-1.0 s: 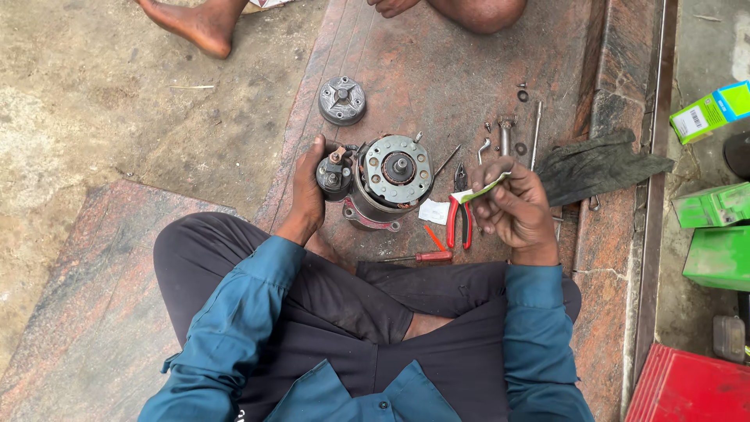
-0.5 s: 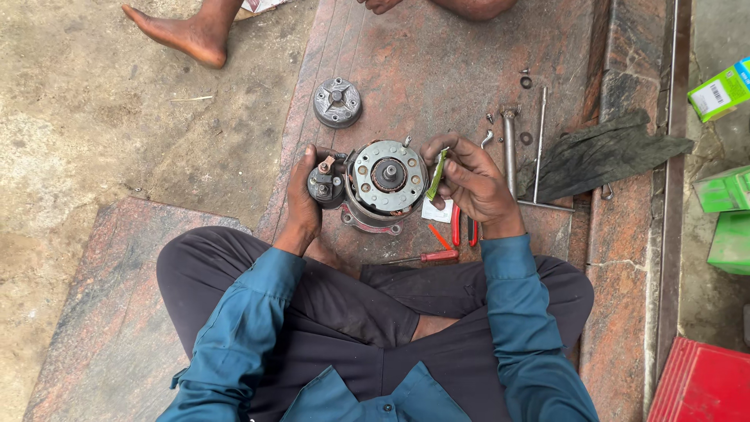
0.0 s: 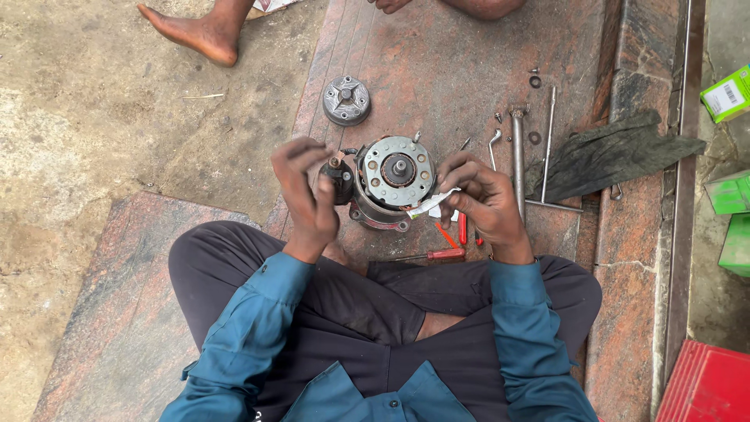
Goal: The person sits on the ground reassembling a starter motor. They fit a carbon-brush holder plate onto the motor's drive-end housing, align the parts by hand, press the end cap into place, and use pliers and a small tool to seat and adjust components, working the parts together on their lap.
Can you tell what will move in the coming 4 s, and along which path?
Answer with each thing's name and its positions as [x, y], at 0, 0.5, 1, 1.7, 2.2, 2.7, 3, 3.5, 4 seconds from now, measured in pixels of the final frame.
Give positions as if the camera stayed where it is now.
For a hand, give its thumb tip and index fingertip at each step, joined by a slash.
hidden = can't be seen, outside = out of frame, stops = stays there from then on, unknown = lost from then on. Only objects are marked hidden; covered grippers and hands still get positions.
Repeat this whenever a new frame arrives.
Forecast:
green and white cardboard strip: [432, 203] [423, 211] [418, 217] [413, 215] [410, 213] [415, 213] [413, 211] [422, 208] [413, 210]
left hand: [325, 177]/[325, 154] [406, 235]/[388, 215] [395, 231]/[391, 216] [392, 229]/[386, 210] [389, 222]/[381, 203] [395, 227]/[384, 204] [399, 225]/[380, 204] [397, 225]/[390, 210] [393, 223]/[388, 208]
right hand: [450, 198]/[445, 189] [444, 203]/[445, 191] [441, 209]/[440, 202] [439, 214]/[440, 202] [440, 207]/[437, 198] [441, 207]/[443, 195] [437, 211]/[435, 192] [449, 204]/[448, 195] [442, 199]/[445, 194]

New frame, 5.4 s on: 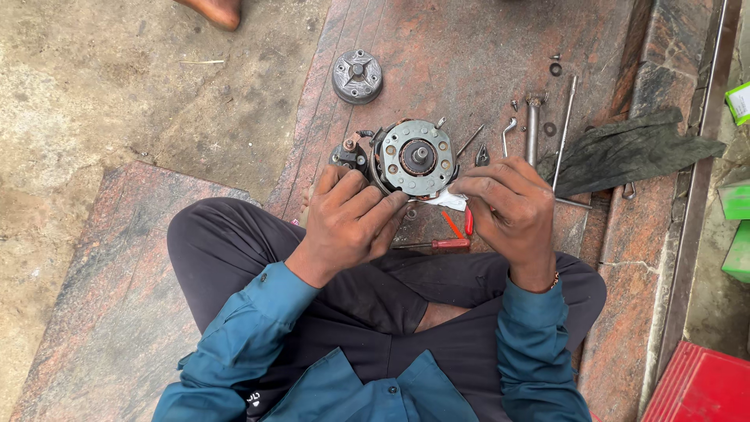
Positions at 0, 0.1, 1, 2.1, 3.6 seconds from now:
green and white cardboard strip: [427, 199] [423, 199] [419, 198] [424, 198] [439, 181]
left hand: [399, 213]/[400, 197] [394, 212]/[397, 193] [406, 205]/[393, 189] [388, 211]/[395, 193] [406, 213]/[434, 187]
right hand: [467, 192]/[459, 185] [465, 192]/[454, 184] [451, 192]/[452, 180] [453, 194]/[448, 185] [451, 174]/[459, 169]

